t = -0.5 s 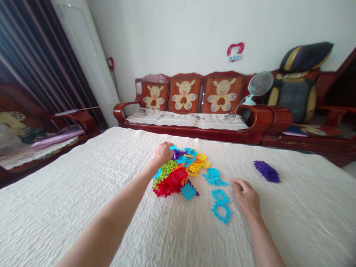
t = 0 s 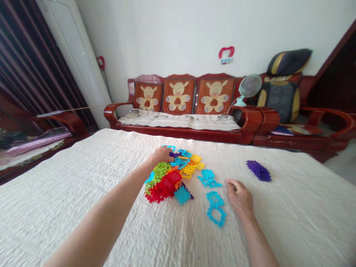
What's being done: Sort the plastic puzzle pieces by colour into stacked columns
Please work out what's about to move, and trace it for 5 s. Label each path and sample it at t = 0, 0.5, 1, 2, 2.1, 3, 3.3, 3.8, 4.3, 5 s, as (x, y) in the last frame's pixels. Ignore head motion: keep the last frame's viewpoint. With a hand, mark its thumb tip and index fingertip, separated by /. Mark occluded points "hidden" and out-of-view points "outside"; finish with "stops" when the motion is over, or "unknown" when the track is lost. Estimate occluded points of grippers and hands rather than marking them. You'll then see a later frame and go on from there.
bunch of purple puzzle pieces: hidden (164, 160) hidden hidden hidden (198, 185) (210, 213) stops
green grid puzzle piece: hidden hidden hidden hidden hidden (156, 160) (156, 160) (156, 160) (160, 158) (179, 174)
left hand: (173, 160)/(171, 153) (170, 160)/(171, 155) (172, 161)/(172, 157) (174, 159)/(172, 155) (174, 159)/(172, 154) (194, 175)/(201, 169) (159, 152)/(162, 148) (157, 158)/(157, 152) (159, 151)/(162, 147) (161, 161)/(161, 157)

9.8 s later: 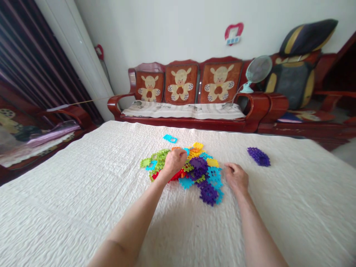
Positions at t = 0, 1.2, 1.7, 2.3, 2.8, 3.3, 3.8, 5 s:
light blue grid puzzle piece: (214, 174) (225, 173) (225, 173) (226, 173) (229, 175) stops
bunch of purple puzzle pieces: (209, 194) (209, 194) (202, 182) (196, 171) stops
solid purple puzzle piece: hidden hidden hidden hidden hidden hidden (206, 154) (241, 167)
left hand: (184, 155)/(185, 158) (203, 159)/(207, 158) (221, 207)/(220, 202) (216, 192)/(214, 194) (215, 193)/(216, 198) unknown
right hand: (228, 168)/(224, 165) (231, 168)/(224, 166) (230, 169)/(224, 166) (231, 168)/(226, 165) (237, 168)/(232, 167) (227, 164)/(223, 162) (212, 157)/(206, 153) (246, 170)/(242, 161)

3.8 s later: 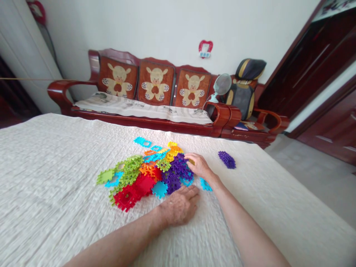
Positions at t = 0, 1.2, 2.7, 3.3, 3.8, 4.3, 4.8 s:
solid purple puzzle piece: (184, 160) (215, 172) (231, 163) (231, 163) hidden hidden hidden
left hand: (196, 205)/(200, 200) (194, 205)/(201, 199) (195, 204)/(200, 205) (194, 205)/(199, 205) (165, 166)/(169, 164) (164, 164)/(168, 166) (164, 164)/(170, 163)
right hand: (189, 162)/(183, 159) (218, 174)/(215, 165) (229, 167)/(235, 160) (215, 168)/(212, 163) (190, 179)/(186, 173) (175, 191)/(172, 174) (183, 185)/(181, 179)

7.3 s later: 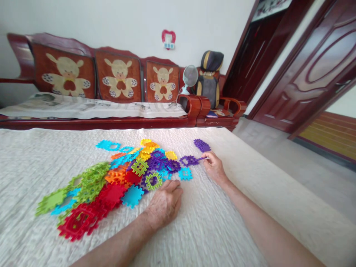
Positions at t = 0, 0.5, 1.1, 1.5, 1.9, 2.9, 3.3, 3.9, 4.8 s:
purple puzzle piece: (201, 159) (203, 165) (210, 151) (207, 148) (207, 148) (206, 148) hidden hidden hidden
purple grid puzzle piece: (192, 160) (192, 160) (192, 160) (192, 160) (192, 160) (194, 161) (201, 162) (198, 164) (206, 149)
right hand: (204, 160)/(201, 157) (201, 170)/(200, 158) (208, 155)/(213, 146) (205, 151)/(210, 143) (205, 152)/(210, 144) (197, 166)/(189, 158) (203, 162)/(195, 158) (192, 166)/(200, 162) (204, 153)/(210, 146)

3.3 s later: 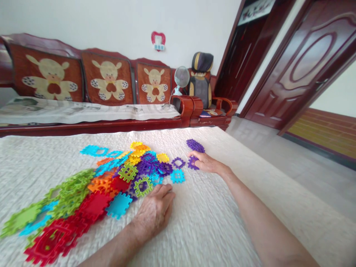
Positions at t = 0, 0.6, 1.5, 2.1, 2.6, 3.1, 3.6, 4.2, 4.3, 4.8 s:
purple grid puzzle piece: (194, 162) (191, 165) (199, 149) (197, 149) hidden hidden hidden hidden hidden hidden
purple ring puzzle piece: (178, 162) (178, 162) (178, 162) (179, 163) (181, 161) (181, 160) (204, 150) (199, 149) stops
right hand: (195, 163)/(187, 159) (184, 167)/(192, 162) (197, 153)/(202, 145) (185, 167)/(176, 160) (179, 166)/(179, 159) (177, 164)/(182, 158) (200, 151)/(206, 143) (196, 155)/(203, 145) stops

